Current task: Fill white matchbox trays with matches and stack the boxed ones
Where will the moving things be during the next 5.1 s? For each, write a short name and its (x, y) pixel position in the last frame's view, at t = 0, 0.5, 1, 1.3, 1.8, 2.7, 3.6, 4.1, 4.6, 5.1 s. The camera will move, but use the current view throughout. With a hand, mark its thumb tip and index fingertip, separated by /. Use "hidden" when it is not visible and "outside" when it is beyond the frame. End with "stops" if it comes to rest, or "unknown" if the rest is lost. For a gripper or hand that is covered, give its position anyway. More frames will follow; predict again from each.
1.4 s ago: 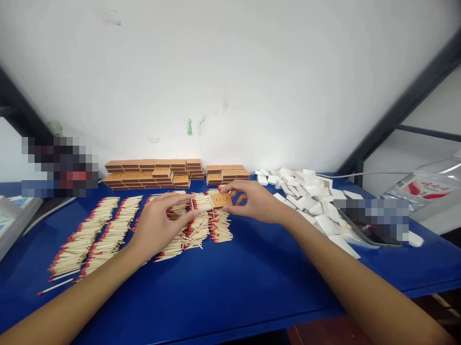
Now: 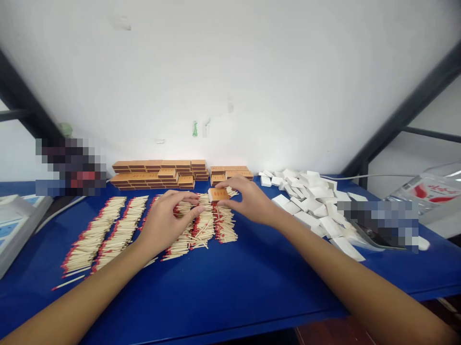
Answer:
orange matchbox sleeve: (219, 194) (219, 176) stops
white matchbox tray: hidden hidden hidden hidden hidden (273, 178) (255, 196) (244, 205) (217, 214) (209, 205)
left hand: (203, 208)/(199, 200) (195, 205)/(198, 199) (199, 206)/(199, 208) (202, 210)/(200, 213) (202, 212)/(200, 214) (201, 210)/(203, 212) (201, 212)/(204, 212) (204, 213)/(205, 211) (212, 224)/(212, 210) (205, 215)/(204, 200)
right hand: (219, 202)/(213, 189) (220, 177)/(216, 171) (221, 169)/(224, 176) (211, 170)/(213, 173) (219, 168)/(224, 177) (273, 185)/(275, 177) (261, 205)/(250, 192) (251, 212)/(251, 205) (228, 223)/(220, 210) (240, 195)/(241, 197)

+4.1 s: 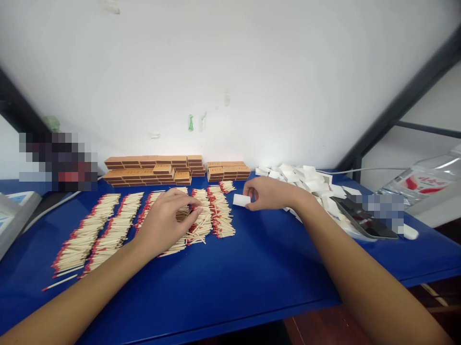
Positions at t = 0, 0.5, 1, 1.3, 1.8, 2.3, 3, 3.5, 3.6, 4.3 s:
white matchbox tray: (241, 200) (215, 209) (206, 201) stops
left hand: (201, 209)/(203, 207) (209, 220)/(209, 206) (203, 211)/(201, 196) (200, 209)/(198, 196) (201, 210)/(199, 197) stops
right hand: (249, 207)/(248, 201) (226, 218)/(217, 206) (237, 191)/(238, 193) (241, 194)/(242, 195) (242, 200)/(241, 200) (226, 192)/(228, 194) (234, 189)/(235, 190) (235, 193)/(235, 193) stops

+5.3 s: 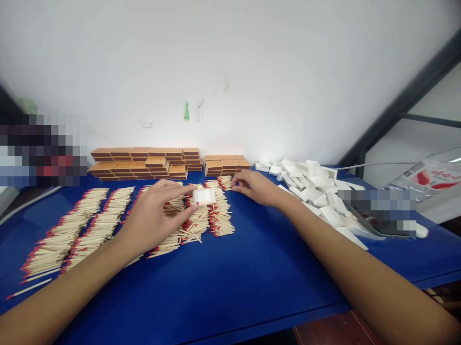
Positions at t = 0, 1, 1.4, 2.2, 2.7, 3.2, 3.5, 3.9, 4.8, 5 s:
red-tipped match: (228, 189) (205, 197) hidden hidden hidden hidden hidden hidden hidden hidden
red-tipped match: hidden hidden hidden (228, 187) (206, 201) hidden hidden hidden hidden hidden
right hand: (235, 188)/(234, 189) (215, 197)/(215, 199) (234, 183)/(233, 185) (233, 186)/(236, 188) (212, 199)/(212, 204) (235, 183)/(232, 184) stops

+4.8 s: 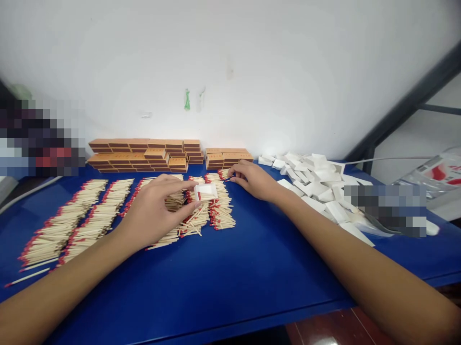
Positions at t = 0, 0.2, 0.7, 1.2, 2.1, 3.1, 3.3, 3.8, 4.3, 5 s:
red-tipped match: (226, 179) (226, 180) (216, 181) (205, 193) hidden hidden hidden hidden hidden hidden
red-tipped match: hidden hidden hidden hidden (229, 181) (229, 184) (229, 186) (226, 182) (211, 179) (207, 188)
right hand: (233, 179)/(229, 180) (233, 180)/(232, 182) (223, 179)/(225, 181) (214, 187)/(213, 191) (234, 181)/(236, 183) (235, 184)/(237, 188) (234, 186)/(237, 188) (232, 180)/(236, 183) (223, 176)/(223, 179) (218, 183)/(219, 185)

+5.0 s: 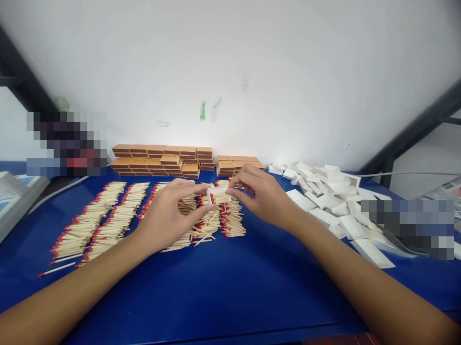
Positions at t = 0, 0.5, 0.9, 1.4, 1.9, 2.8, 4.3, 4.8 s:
red-tipped match: hidden (244, 189) (241, 188) (238, 189) (218, 193) hidden hidden hidden
right hand: (231, 189)/(232, 191) (247, 180)/(250, 182) (246, 189)/(249, 192) (243, 186)/(248, 189) (228, 191)/(228, 192) (248, 190)/(251, 192) (240, 180)/(240, 183) (243, 186)/(245, 188)

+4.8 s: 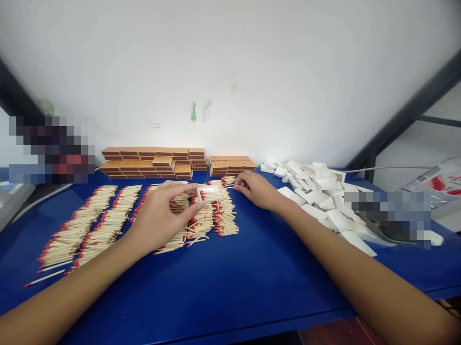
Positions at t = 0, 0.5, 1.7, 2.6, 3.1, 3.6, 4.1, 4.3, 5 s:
small bunch of red-tipped matches: hidden hidden (230, 185) (232, 189) (239, 193) (237, 193) (221, 187) (211, 197) (211, 201)
right hand: (236, 186)/(238, 188) (237, 181)/(239, 184) (236, 186)/(235, 186) (237, 191)/(242, 193) (247, 195)/(251, 197) (242, 193)/(244, 193) (228, 185)/(230, 188) (219, 197)/(221, 198) (219, 204)/(224, 207)

